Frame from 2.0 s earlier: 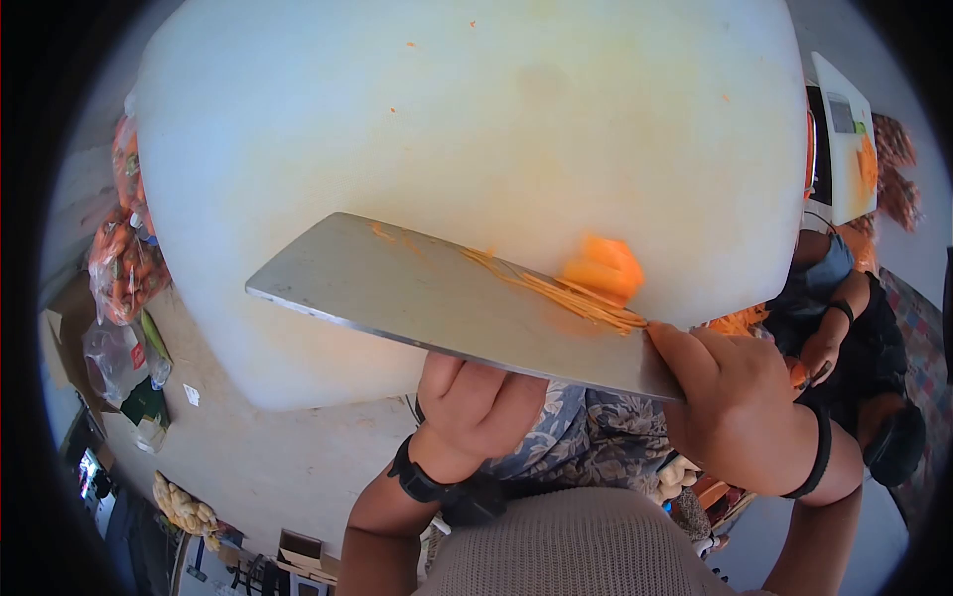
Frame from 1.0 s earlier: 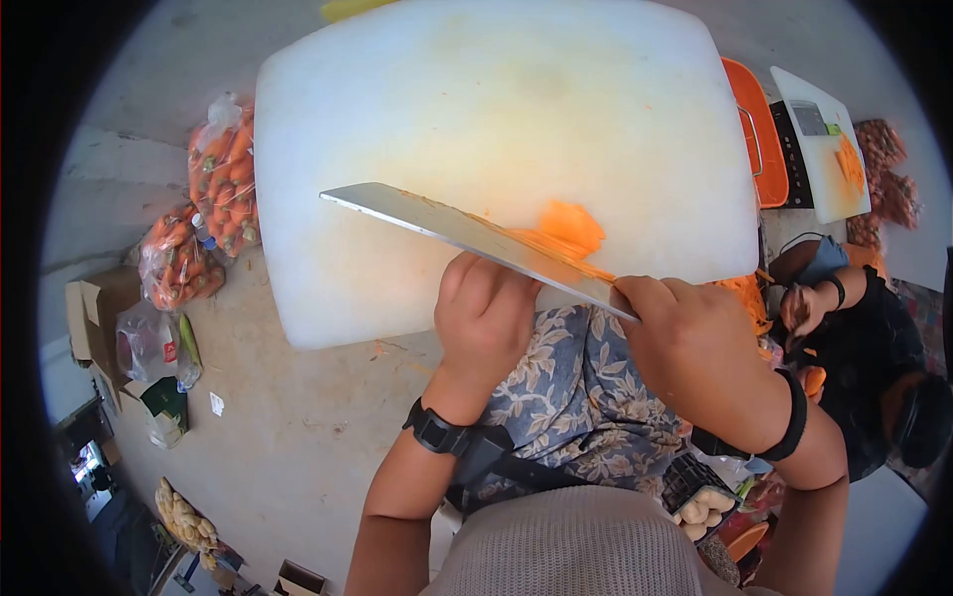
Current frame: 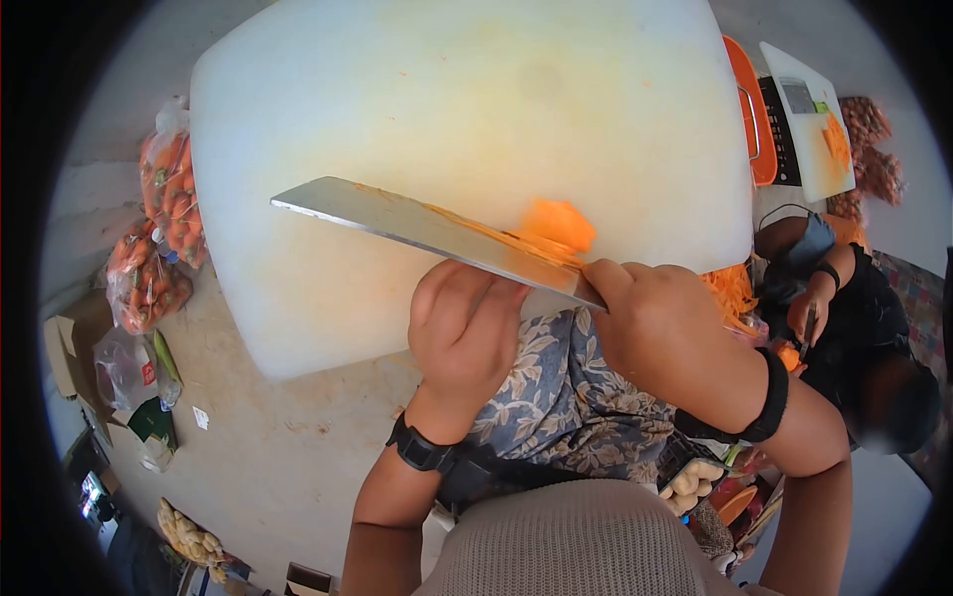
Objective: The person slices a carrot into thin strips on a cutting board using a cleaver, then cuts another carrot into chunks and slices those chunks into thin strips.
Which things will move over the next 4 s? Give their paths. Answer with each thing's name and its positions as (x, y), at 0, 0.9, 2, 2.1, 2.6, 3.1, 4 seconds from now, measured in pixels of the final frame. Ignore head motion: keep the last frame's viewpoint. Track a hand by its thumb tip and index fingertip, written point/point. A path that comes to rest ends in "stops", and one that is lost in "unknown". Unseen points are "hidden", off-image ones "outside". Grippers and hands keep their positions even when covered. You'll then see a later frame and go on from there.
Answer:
right hand: (599, 312)/(599, 287) (632, 332)/(636, 326) (611, 321)/(614, 304) (615, 325)/(617, 307) (623, 324)/(632, 319) (604, 298)/(613, 288) (592, 306)/(624, 308)

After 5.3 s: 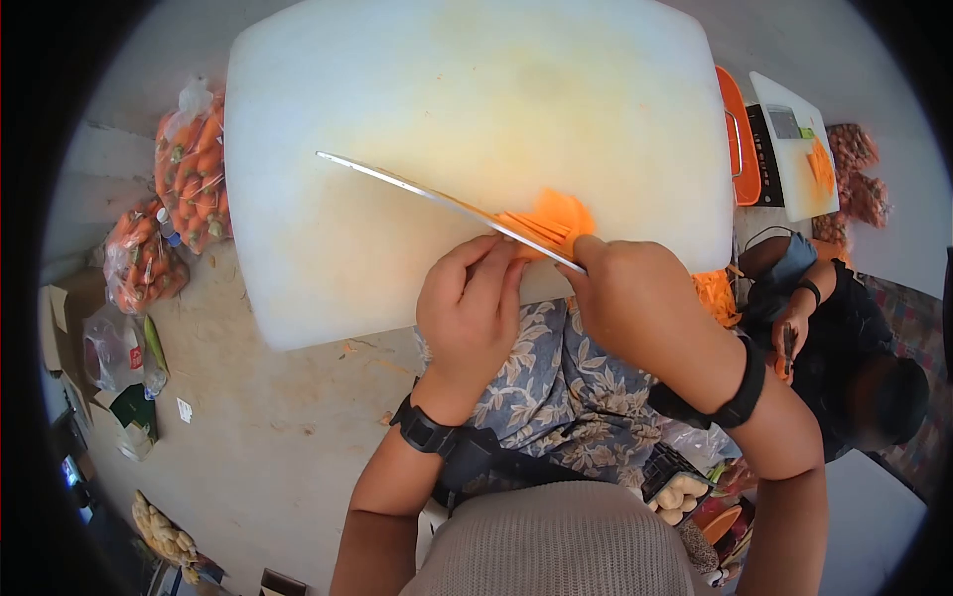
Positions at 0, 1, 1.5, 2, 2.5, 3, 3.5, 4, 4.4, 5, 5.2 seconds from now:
steel cleaver: (454, 204) (467, 217) (421, 199) (465, 203) (472, 224) (464, 193) (447, 168) (478, 229) (480, 239) (467, 229) (448, 213)
sliced carrot pieces: (548, 226) (547, 233) (540, 219) (544, 229) (544, 230) (548, 223) (530, 240) (548, 228) (546, 229) (543, 224) (544, 220)
right hand: (573, 279)/(595, 276) (585, 295)/(612, 299) (557, 271)/(565, 266) (589, 290)/(619, 295) (609, 302)/(616, 299) (568, 275)/(593, 278) (548, 248)/(555, 238) (592, 305)/(614, 301) (598, 303)/(625, 303) (614, 301)/(615, 294) (588, 282)/(587, 276)

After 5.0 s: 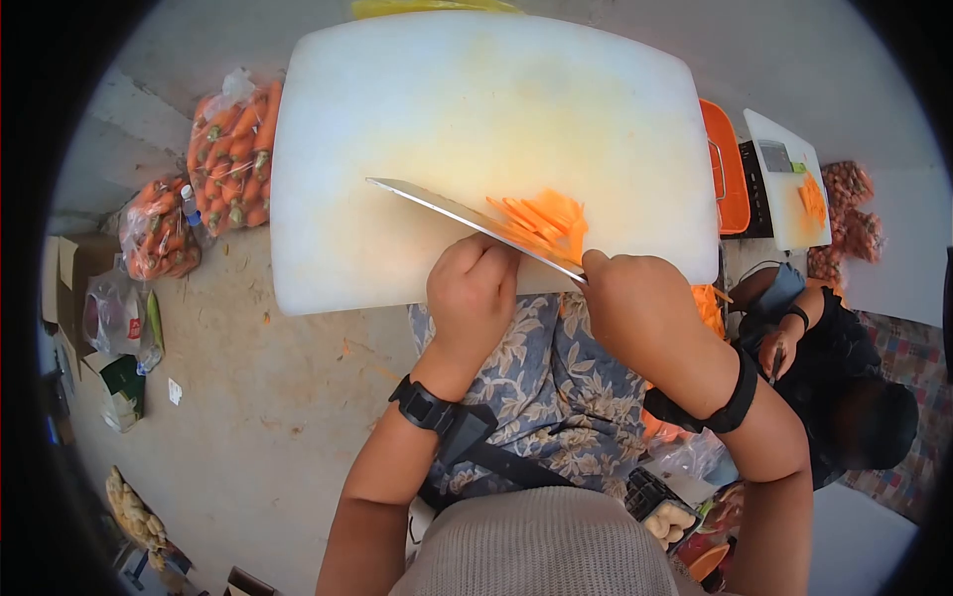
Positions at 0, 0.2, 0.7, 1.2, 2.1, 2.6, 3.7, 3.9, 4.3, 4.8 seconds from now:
steel cleaver: (476, 222) (461, 207) (488, 200) (475, 214) (668, 170) (674, 179) (668, 180) stops
sliced carrot pieces: (542, 223) (543, 219) (550, 223) (545, 224) (554, 225) (556, 223) (552, 221) (549, 219) (542, 215) (562, 211)
left hand: (508, 259)/(512, 248) (512, 253)/(515, 245) (511, 250)/(513, 245) (510, 254)/(513, 246) (573, 273)/(556, 252) (584, 273)/(587, 251) (542, 283)/(530, 256) (554, 296)/(550, 265) (484, 248)/(497, 232) (577, 259)/(573, 173)
right hand: (601, 293)/(602, 287) (579, 277)/(578, 273) (573, 276)/(599, 282) (571, 286)/(593, 286) (665, 235)/(666, 240) (664, 230)/(666, 246) (662, 233)/(658, 234) stops

